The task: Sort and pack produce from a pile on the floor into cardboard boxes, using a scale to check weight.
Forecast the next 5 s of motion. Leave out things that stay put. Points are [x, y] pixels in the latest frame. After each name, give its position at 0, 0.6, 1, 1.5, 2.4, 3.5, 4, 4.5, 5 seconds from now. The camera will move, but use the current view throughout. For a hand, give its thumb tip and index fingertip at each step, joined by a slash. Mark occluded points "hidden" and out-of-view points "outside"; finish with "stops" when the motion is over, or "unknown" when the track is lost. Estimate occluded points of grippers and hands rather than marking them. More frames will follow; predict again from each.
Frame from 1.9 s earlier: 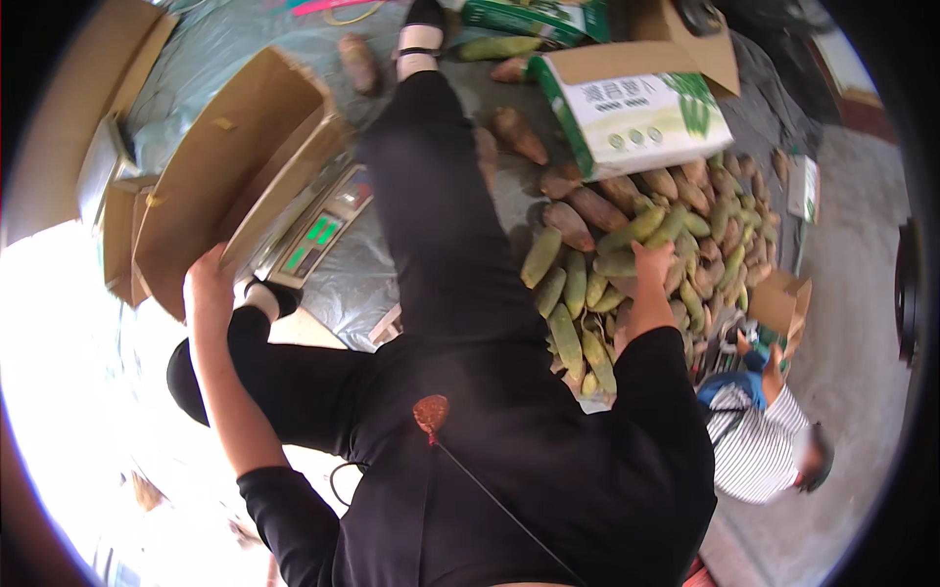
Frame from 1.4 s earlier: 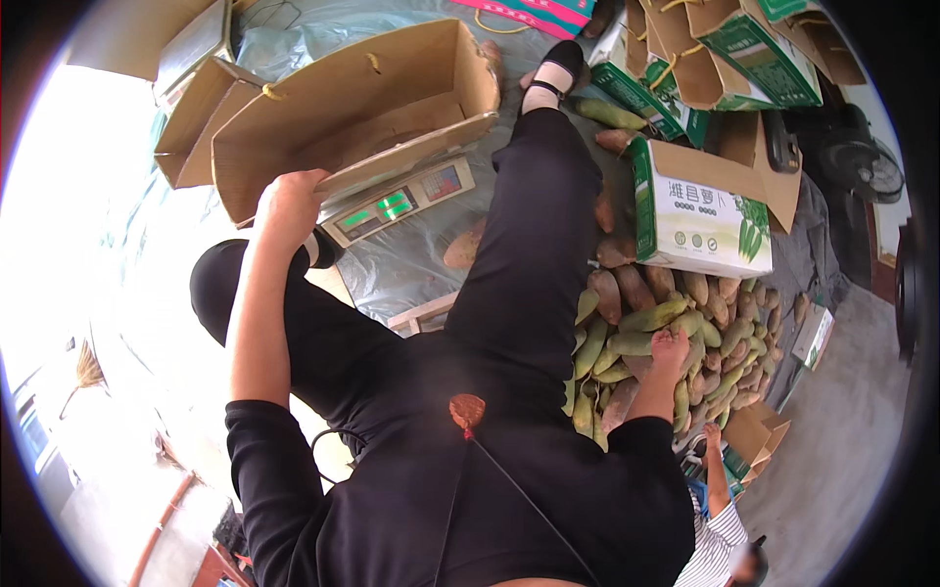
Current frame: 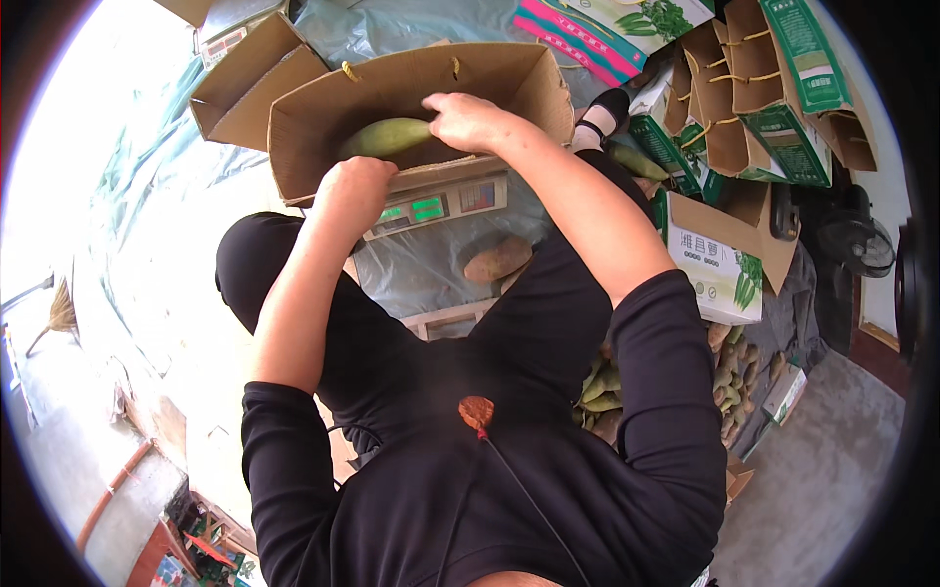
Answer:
thick green radish: [593, 338] [593, 338] [593, 338] [585, 329] [714, 161] [444, 128] stops
left hand: [374, 187]/[392, 176] [374, 188]/[381, 172] [382, 184]/[390, 170] [360, 191]/[376, 178] [369, 195]/[386, 182] [368, 191]/[381, 176] [369, 186]/[378, 169] [353, 196]/[370, 181] [371, 195]/[385, 184]
right hand: [426, 123]/[428, 102] [689, 230]/[686, 215] [607, 339]/[606, 343] [558, 330]/[566, 335] [720, 177]/[751, 150] [668, 131]/[671, 105] [681, 331]/[685, 331] [642, 334]/[656, 341] [642, 329]/[662, 330]

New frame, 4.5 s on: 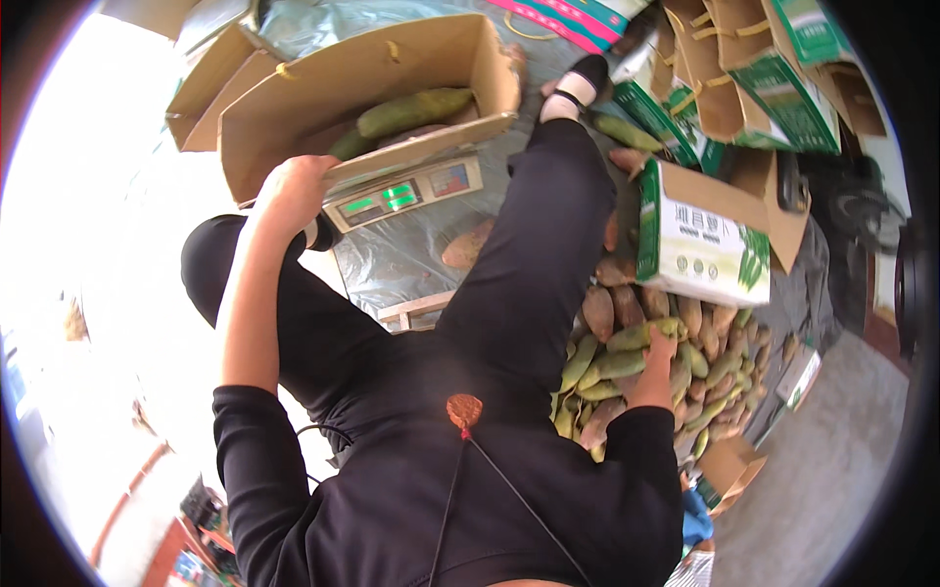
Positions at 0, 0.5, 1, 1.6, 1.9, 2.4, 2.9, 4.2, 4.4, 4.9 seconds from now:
mottled yellow-green radish: [643, 335] [641, 329] [638, 328] [534, 62] [331, 86] hidden hidden [371, 134] [359, 127] [371, 122]
left hand: [318, 185]/[337, 169] [335, 183]/[352, 171] [338, 185]/[351, 176] [354, 191]/[359, 177] [361, 187]/[362, 180] [359, 189]/[360, 185] [376, 184]/[374, 182] [406, 192]/[395, 179] [398, 184]/[388, 171] [390, 180]/[384, 172]
right hand: [649, 325]/[665, 333] [649, 319]/[671, 321] [642, 331]/[669, 322] [635, 104]/[659, 44] [355, 85]/[362, 61] [413, 71]/[413, 55] [424, 102]/[418, 85] [363, 122]/[371, 108] [365, 115]/[363, 98] [400, 118]/[395, 94]

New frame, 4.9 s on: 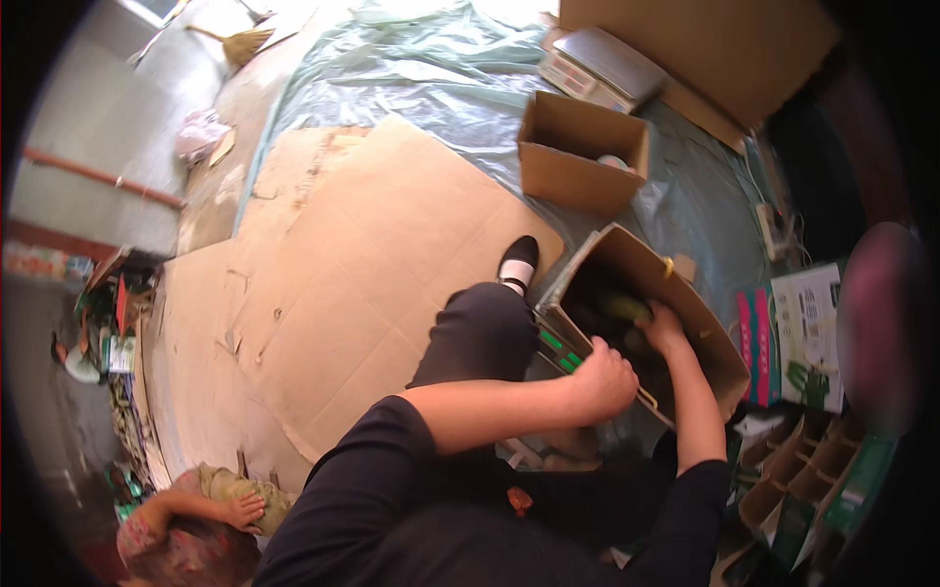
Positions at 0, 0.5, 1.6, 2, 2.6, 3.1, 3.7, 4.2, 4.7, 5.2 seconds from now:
open cardboard box with yellow rope handles: [642, 323] [652, 326] [654, 336] [642, 326] [648, 327] [648, 326] [647, 332] [643, 341] [637, 325] [645, 349]
mottled yellow-green radish: [620, 307] [616, 288] stops
large tapered green radish: [572, 572] [572, 572] [545, 573] [562, 568] [598, 556] [788, 493] [644, 358] stops
left hand: [614, 387]/[613, 374] [600, 364]/[605, 358] [585, 349]/[604, 327] [585, 349]/[594, 333] [585, 348]/[594, 336] [587, 338]/[594, 333] [588, 336]/[598, 334] [589, 337]/[608, 323] [576, 320]/[601, 306] [590, 349]/[610, 325]
right hand: [631, 322]/[643, 300] [681, 346]/[685, 321] [551, 556]/[543, 552] [548, 548]/[536, 544] [586, 553]/[601, 557] [753, 490]/[785, 475] [712, 402]/[734, 375] [648, 530]/[658, 524] [548, 543]/[550, 544] [509, 524]/[531, 528]

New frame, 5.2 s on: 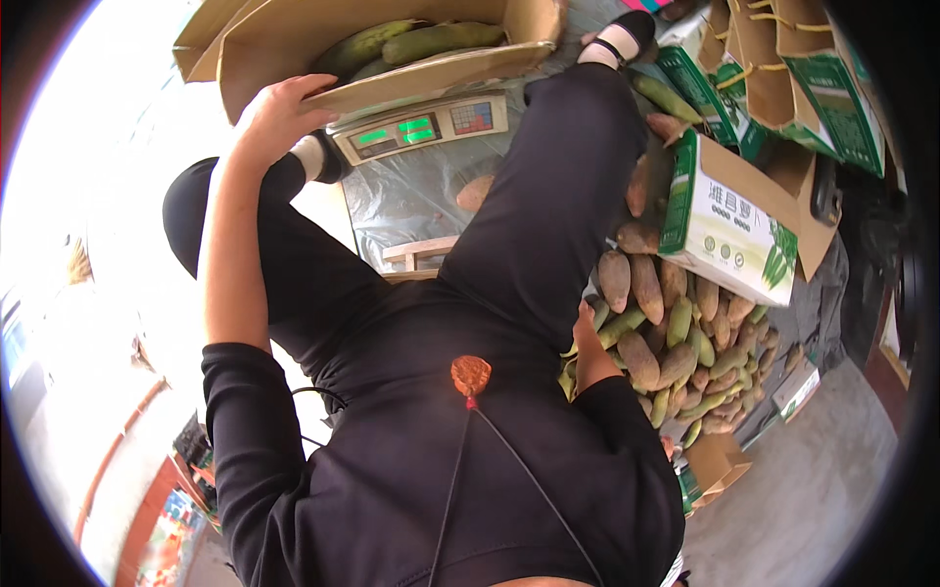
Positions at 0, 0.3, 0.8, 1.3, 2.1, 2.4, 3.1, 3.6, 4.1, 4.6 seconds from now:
open cardboard box with yellow rope handles: [389, 51] [383, 42] [362, 39] [365, 37] [383, 45] [391, 35] [371, 40] [376, 45] [368, 32] [354, 41]
long green radish with root tail: [593, 314] [594, 315] [592, 312] [718, 90] [345, 73] stops
smooth light green radish: [679, 321] [679, 321] [679, 321] [679, 321] [679, 321] [679, 321] hidden hidden [717, 302] outside
left hand: [328, 113]/[329, 78] [327, 118]/[326, 87] [303, 132]/[303, 111] [317, 125]/[315, 107] [298, 118]/[309, 87] [305, 111]/[316, 82] [306, 111]/[306, 81] [313, 119]/[301, 93] [319, 125]/[317, 93] [343, 129]/[333, 104]
right hand: [558, 311]/[584, 297] [566, 322]/[570, 311] [590, 301]/[598, 284] [789, 169]/[803, 150] [646, 164]/[645, 157] [583, 288]/[585, 288] [670, 310]/[685, 282] [664, 310]/[671, 299] [735, 330]/[757, 307] outside

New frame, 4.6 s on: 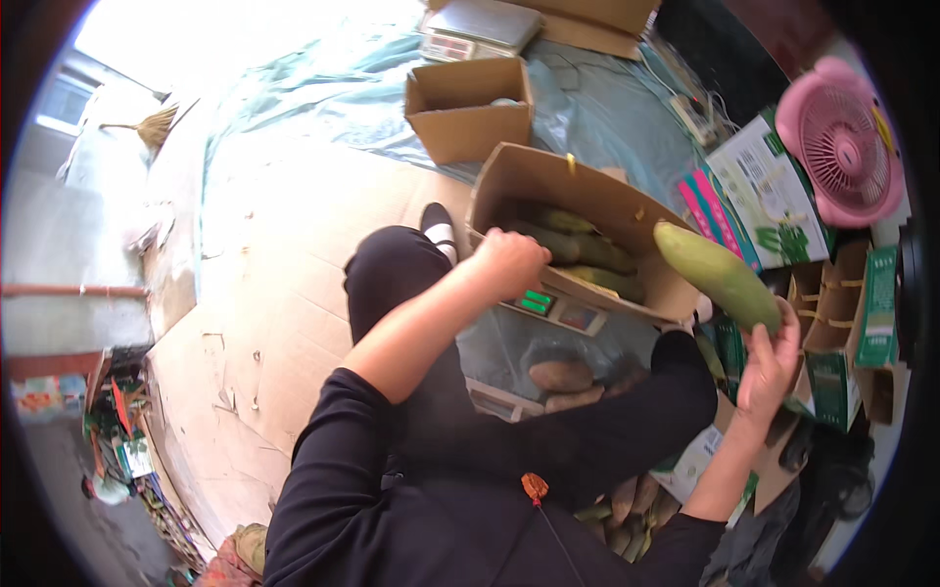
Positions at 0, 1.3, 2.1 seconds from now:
smooth light green radish: [717, 274] [612, 247] [612, 247]
left hand: [532, 289]/[534, 264] [558, 290]/[562, 279] [430, 504]/[554, 511]
right hand: [762, 327]/[777, 298] [700, 260]/[714, 239] [688, 268]/[697, 255]

